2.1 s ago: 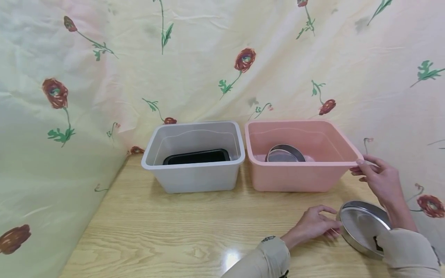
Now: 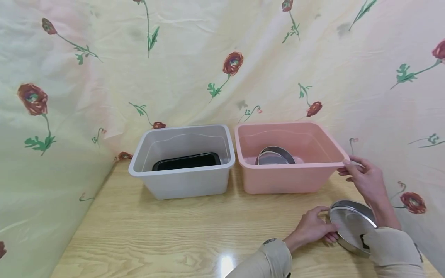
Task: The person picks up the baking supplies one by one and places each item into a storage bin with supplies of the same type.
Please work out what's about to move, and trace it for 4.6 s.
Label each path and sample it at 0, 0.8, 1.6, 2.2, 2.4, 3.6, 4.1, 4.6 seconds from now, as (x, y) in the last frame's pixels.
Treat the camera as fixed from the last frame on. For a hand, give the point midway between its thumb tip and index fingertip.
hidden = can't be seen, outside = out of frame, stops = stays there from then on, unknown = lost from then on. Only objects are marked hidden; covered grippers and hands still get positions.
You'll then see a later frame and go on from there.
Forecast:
large round metal sieve: (355, 227) (356, 227) (356, 228) (355, 228) (355, 228) (349, 223) (346, 221) (341, 218)
left hand: (345, 218) (345, 219) (347, 220) (346, 219) (346, 219) (335, 213) (331, 211) (326, 208)

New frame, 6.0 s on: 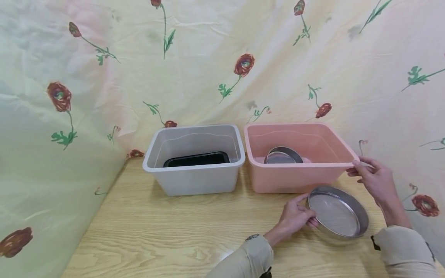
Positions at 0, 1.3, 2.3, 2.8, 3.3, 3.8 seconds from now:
large round metal sieve: (337, 214) (338, 211) (338, 204) (339, 201) (340, 198) (338, 196)
left hand: (322, 204) (321, 201) (319, 193) (321, 191) (320, 189) (319, 186)

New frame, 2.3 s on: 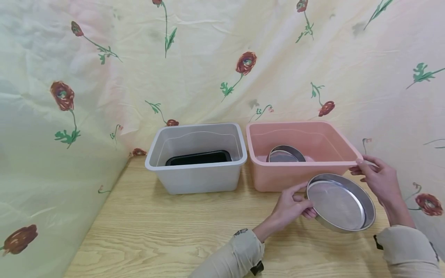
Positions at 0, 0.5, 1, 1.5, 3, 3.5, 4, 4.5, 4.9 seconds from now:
large round metal sieve: (341, 203) (342, 200) (343, 198) (341, 195) (345, 188) (344, 182) (334, 170) (325, 164) (319, 160)
left hand: (322, 193) (323, 190) (323, 189) (321, 185) (323, 177) (321, 172) (313, 163) (306, 157) (302, 155)

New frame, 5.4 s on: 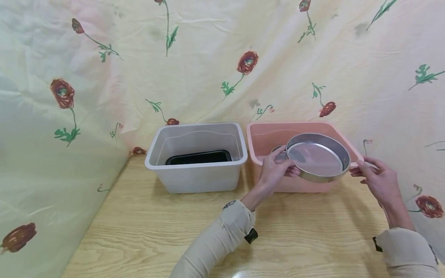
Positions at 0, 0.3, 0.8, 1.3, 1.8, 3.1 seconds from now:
large round metal sieve: (318, 157) (316, 155) (311, 148) (306, 143) (302, 141) (293, 155)
left hand: (301, 154) (301, 152) (297, 146) (293, 142) (292, 140) (276, 140)

